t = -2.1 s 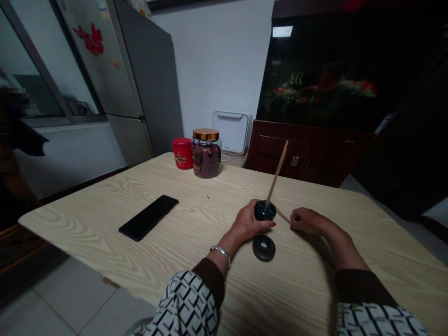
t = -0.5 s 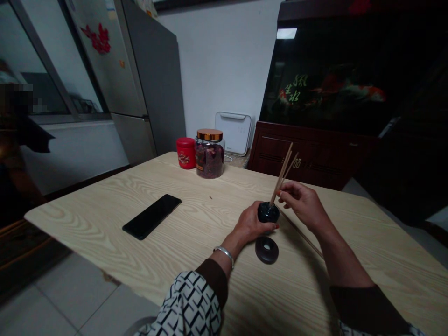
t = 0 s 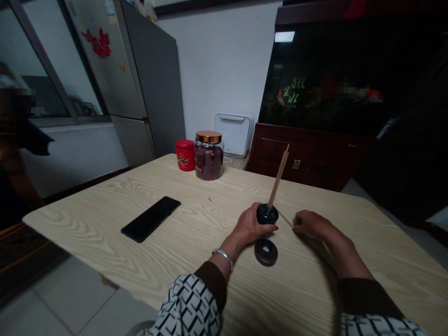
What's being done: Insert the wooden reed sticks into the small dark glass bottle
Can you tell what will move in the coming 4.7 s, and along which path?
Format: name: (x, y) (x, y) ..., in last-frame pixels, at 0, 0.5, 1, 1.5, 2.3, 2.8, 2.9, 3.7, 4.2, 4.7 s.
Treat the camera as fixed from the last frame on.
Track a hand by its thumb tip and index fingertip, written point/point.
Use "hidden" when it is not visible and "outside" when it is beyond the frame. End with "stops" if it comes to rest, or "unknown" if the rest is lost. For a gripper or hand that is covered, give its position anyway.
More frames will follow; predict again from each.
thin wooden reed stick: hidden hidden (331, 172) (307, 172) (288, 175) (288, 175) (288, 175) (288, 175) hidden hidden
thin wooden reed stick: hidden hidden (308, 243) (308, 243) (308, 243) (303, 216) (309, 204) (313, 170) (284, 177) hidden

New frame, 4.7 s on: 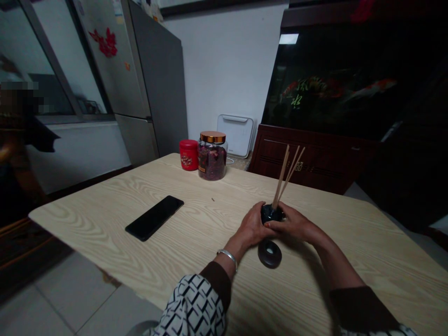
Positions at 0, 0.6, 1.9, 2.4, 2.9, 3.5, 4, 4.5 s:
small dark glass bottle: (272, 216) (270, 203) (281, 209) (281, 209) (281, 209) (270, 216) (269, 218) (268, 219)
bunch of wooden reed sticks: (286, 177) (282, 167) (295, 166) (295, 166) (295, 166) (295, 166) (360, 145) (311, 242)
left hand: (281, 234)/(267, 204) (266, 220)/(259, 199) unknown
right hand: (269, 223)/(270, 211) (267, 203)/(272, 192) unknown

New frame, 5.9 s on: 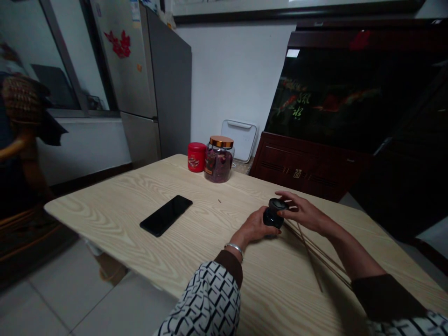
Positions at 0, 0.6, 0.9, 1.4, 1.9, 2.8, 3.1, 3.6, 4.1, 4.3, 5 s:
small dark glass bottle: (273, 218) (273, 218) (273, 218) (272, 218) (273, 219) (273, 218) (274, 219) (276, 229) stops
round dark brown lid: (278, 204) (278, 206) (278, 207) (277, 207) (279, 207) (278, 208) (280, 208) (283, 213) stops
left hand: (282, 234)/(275, 213) (280, 234)/(274, 213) (281, 233)/(274, 213) (280, 234)/(274, 212) (280, 233)/(275, 214) (282, 233)/(275, 212) (279, 233)/(272, 214) (274, 247)/(262, 225) outside/(317, 115) (289, 107)/(283, 173) (277, 204)/(267, 196)
right hand: (279, 210)/(276, 195) (273, 211)/(273, 189) (276, 203)/(280, 191) (277, 208)/(280, 192) (276, 214)/(273, 201) (291, 225)/(293, 213) (276, 211)/(276, 200) (296, 221)/(296, 219) outside outside/(439, 189) (290, 199)/(294, 208)

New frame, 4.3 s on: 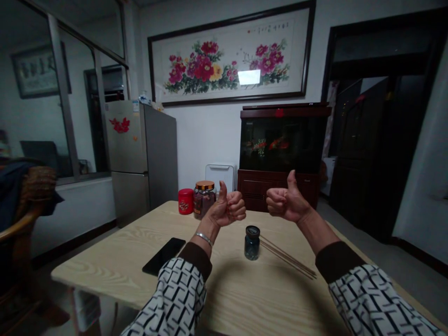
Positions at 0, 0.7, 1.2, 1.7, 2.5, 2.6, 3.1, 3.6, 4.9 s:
round dark brown lid: (253, 231) (253, 231) (252, 231) (251, 230) (256, 216) (260, 223) (266, 254) (256, 267) (256, 267)
left hand: (223, 178)/(229, 204) (242, 223)/(239, 221) (260, 248)/(253, 236) (259, 249)/(254, 236) (260, 249)/(255, 238) (260, 249)/(254, 237) (257, 245)/(249, 232) stops
right hand: (292, 170)/(285, 198) (250, 218)/(258, 225) (251, 240)/(244, 225) (249, 240)/(245, 219) (256, 225)/(253, 212) (258, 228)/(258, 216) (261, 257)/(268, 246) (272, 247)/(272, 246) (285, 250)/(281, 250)

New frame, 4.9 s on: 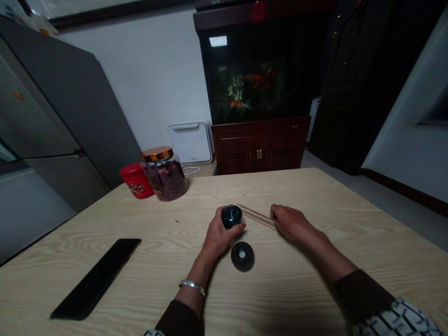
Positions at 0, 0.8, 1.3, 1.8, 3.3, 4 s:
thin wooden reed stick: hidden (274, 172) (241, 180) (251, 179) (251, 179) hidden
right hand: (279, 219)/(273, 219) (258, 185)/(260, 184) (237, 203)/(236, 203) (271, 220)/(271, 221) (257, 177)/(263, 175) (261, 213)/(261, 215)

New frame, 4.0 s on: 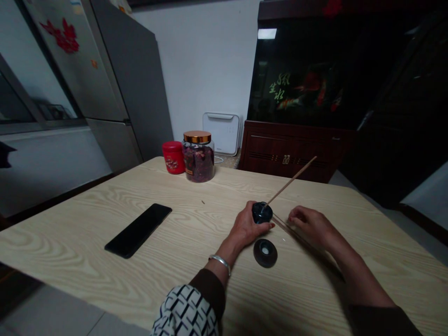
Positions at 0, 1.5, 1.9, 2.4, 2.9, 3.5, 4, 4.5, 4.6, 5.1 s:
thin wooden reed stick: hidden (334, 187) (300, 177) hidden hidden hidden hidden hidden hidden hidden
thin wooden reed stick: hidden hidden hidden hidden hidden (317, 194) (326, 179) (294, 180) hidden hidden
right hand: (290, 218)/(290, 220) (321, 190)/(323, 192) (285, 191)/(288, 192) (287, 218)/(287, 220) (291, 232)/(290, 235) (321, 196)/(320, 195) (298, 190)/(301, 192) (281, 203)/(280, 206) (286, 212)/(285, 214) (293, 235)/(291, 236)

